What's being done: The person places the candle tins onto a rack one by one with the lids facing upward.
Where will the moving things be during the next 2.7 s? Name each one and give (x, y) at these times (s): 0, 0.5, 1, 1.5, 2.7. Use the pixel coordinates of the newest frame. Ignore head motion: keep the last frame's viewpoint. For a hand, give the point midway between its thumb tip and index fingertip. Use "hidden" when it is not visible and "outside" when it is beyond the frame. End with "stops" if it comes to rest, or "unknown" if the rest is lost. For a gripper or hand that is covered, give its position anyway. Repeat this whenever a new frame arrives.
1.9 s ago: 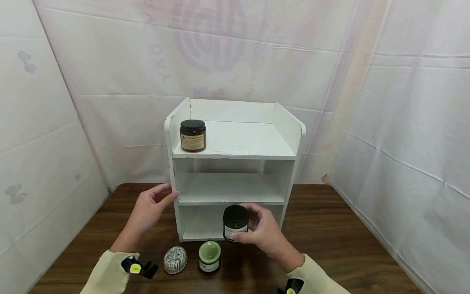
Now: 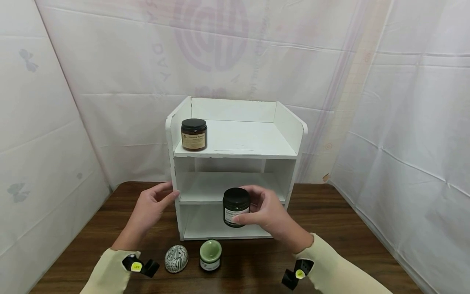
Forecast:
dark candle jar with black lid and white label: (236, 207) (235, 202) (233, 194) (232, 186) hidden
right hand: (228, 207) (226, 201) (224, 194) (223, 185) unknown

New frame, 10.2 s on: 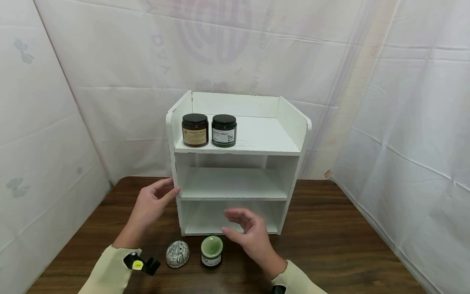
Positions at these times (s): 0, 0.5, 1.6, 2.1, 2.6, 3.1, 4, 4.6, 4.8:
right hand: (219, 223) (216, 229) (201, 248) stops

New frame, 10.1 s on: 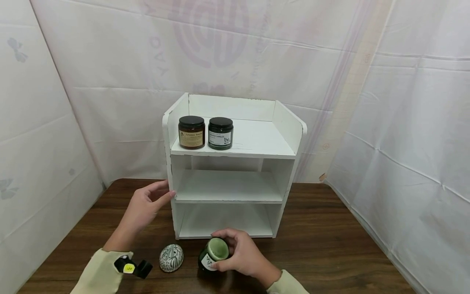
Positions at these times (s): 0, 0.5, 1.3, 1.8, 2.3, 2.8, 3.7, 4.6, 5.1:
green candle jar with black lid and white label: (214, 254) (214, 253) (213, 253) (212, 255) (212, 250) (213, 247) (215, 244) (216, 239) (217, 236)
right hand: (206, 252) (208, 251) (208, 250) (207, 252) (207, 249) (211, 246) (211, 242) (213, 240) (212, 234)

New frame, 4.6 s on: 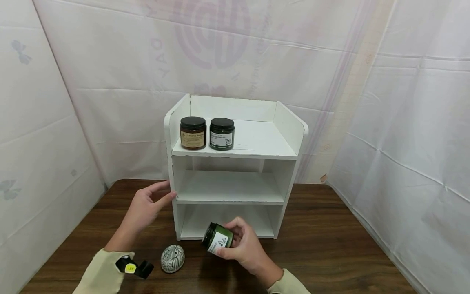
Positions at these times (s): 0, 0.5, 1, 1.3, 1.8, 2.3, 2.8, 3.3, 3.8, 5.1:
green candle jar with black lid and white label: (217, 239) (218, 237) (218, 236) (218, 236) (220, 235) (221, 234) (221, 234) (222, 232) (223, 230) (226, 226)
right hand: (214, 241) (213, 235) (211, 235) (212, 236) (214, 236) (213, 235) (212, 237) (212, 234) (215, 232) (217, 226)

